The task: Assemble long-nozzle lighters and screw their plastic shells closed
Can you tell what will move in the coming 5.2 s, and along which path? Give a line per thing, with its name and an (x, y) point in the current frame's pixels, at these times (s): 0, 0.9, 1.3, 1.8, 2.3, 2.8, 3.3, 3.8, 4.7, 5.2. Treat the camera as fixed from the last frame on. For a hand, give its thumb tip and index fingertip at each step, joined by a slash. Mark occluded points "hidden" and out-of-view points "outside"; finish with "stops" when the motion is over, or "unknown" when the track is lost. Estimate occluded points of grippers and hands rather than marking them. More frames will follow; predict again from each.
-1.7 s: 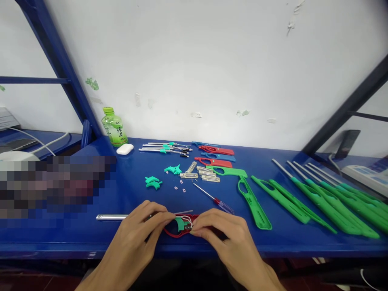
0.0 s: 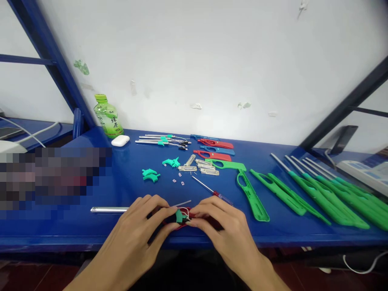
clear lighter gas tank: hidden hidden hidden (186, 167) (184, 166) (203, 164) (201, 176) (196, 178) (200, 177) (193, 181)
tiny white valve clip: hidden hidden hidden hidden hidden hidden (181, 170) (182, 175) (185, 178) (183, 180)
left hand: (172, 218)/(179, 212) (173, 215)/(176, 214) (171, 217)/(177, 213) (167, 172)/(170, 174) (178, 181)/(174, 175) (170, 160)/(174, 165) (186, 170)/(182, 174) (187, 172)/(185, 171) (188, 174)/(180, 167) (190, 171)/(169, 177)
right hand: (192, 217)/(187, 217) (190, 223)/(185, 223) (193, 220)/(186, 218) (192, 169)/(188, 167) (187, 166)/(187, 166) (198, 169)/(198, 168) (192, 178)/(191, 177) (189, 182)/(185, 180) (193, 182)/(189, 179) (192, 185)/(183, 180)

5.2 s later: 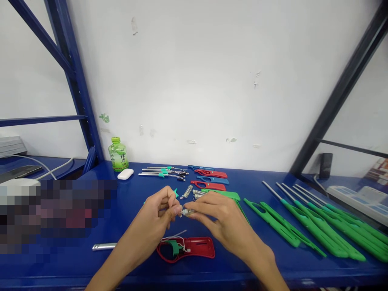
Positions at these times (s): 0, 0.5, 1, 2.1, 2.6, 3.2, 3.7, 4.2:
red long-nozzle lighter body with teal trigger: (173, 248) (173, 248) (173, 248) (181, 247) stops
clear lighter gas tank: (190, 212) (183, 209) (183, 210) (196, 234) stops
left hand: (187, 203)/(170, 209) (183, 200)/(162, 211) (186, 200)/(165, 212) (182, 232)/(188, 237) (182, 231)/(187, 238) stops
right hand: (189, 216)/(182, 211) (185, 212)/(178, 204) (185, 211)/(178, 208) (203, 233)/(190, 234) (201, 232)/(189, 230) (199, 235)/(187, 230) (200, 237)/(185, 229) (200, 238)/(188, 228)

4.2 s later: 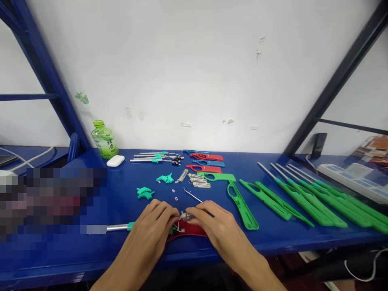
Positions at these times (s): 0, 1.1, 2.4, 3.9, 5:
clear lighter gas tank: (188, 216) (188, 221) (189, 222) (191, 224) (194, 221)
left hand: (175, 213)/(179, 221) (171, 232)/(174, 223) stops
right hand: (195, 218)/(183, 210) (195, 222)/(182, 218) (193, 222)/(185, 222) (198, 219)/(188, 224) (260, 194)/(256, 192)

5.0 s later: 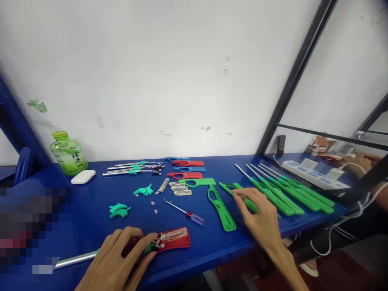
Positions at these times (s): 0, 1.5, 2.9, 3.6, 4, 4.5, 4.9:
red long-nozzle lighter body with teal trigger: hidden (149, 245) (135, 250) (140, 249) stops
red lighter shell cover: (187, 175) (186, 176) (153, 241) (158, 231) (159, 230) (158, 230) (154, 236)
right hand: (235, 197)/(232, 195) (190, 177)/(190, 172) (163, 249)/(156, 231) (169, 236)/(164, 227) (168, 238)/(164, 229) (166, 238)/(163, 227) (167, 243)/(161, 224)

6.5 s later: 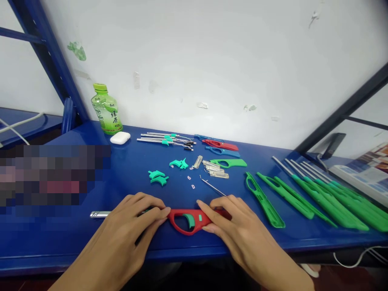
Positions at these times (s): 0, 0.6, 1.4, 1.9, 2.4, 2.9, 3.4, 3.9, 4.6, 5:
red long-nozzle lighter body with teal trigger: (186, 220) (185, 224) (192, 241) (200, 266) (195, 248) (182, 224) (179, 219) (174, 215) stops
red lighter shell cover: (200, 218) (200, 223) (210, 241) (222, 262) (214, 248) (199, 225) (195, 225) (191, 224) stops
left hand: (161, 214)/(172, 217) (154, 216)/(160, 214) (139, 240)/(169, 225) unknown
right hand: (208, 226)/(195, 204) (205, 236)/(199, 212) (209, 256)/(196, 223) (218, 289)/(199, 244) (213, 267)/(200, 227) (213, 227)/(205, 217) (209, 228)/(200, 217) (210, 176)/(207, 175) (198, 172)/(200, 174) (200, 177)/(201, 178)

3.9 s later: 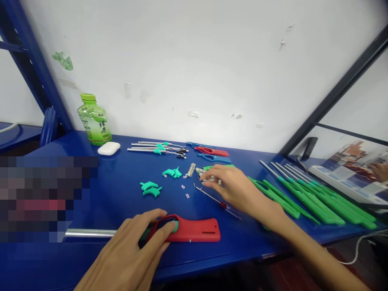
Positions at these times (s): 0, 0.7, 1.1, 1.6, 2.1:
tiny screw: hidden hidden (193, 186) (197, 176) (214, 218)
right hand: (205, 184)/(201, 183) (192, 181)/(195, 182) (194, 185)/(196, 186) (197, 175)/(198, 178) (219, 216)/(216, 219)

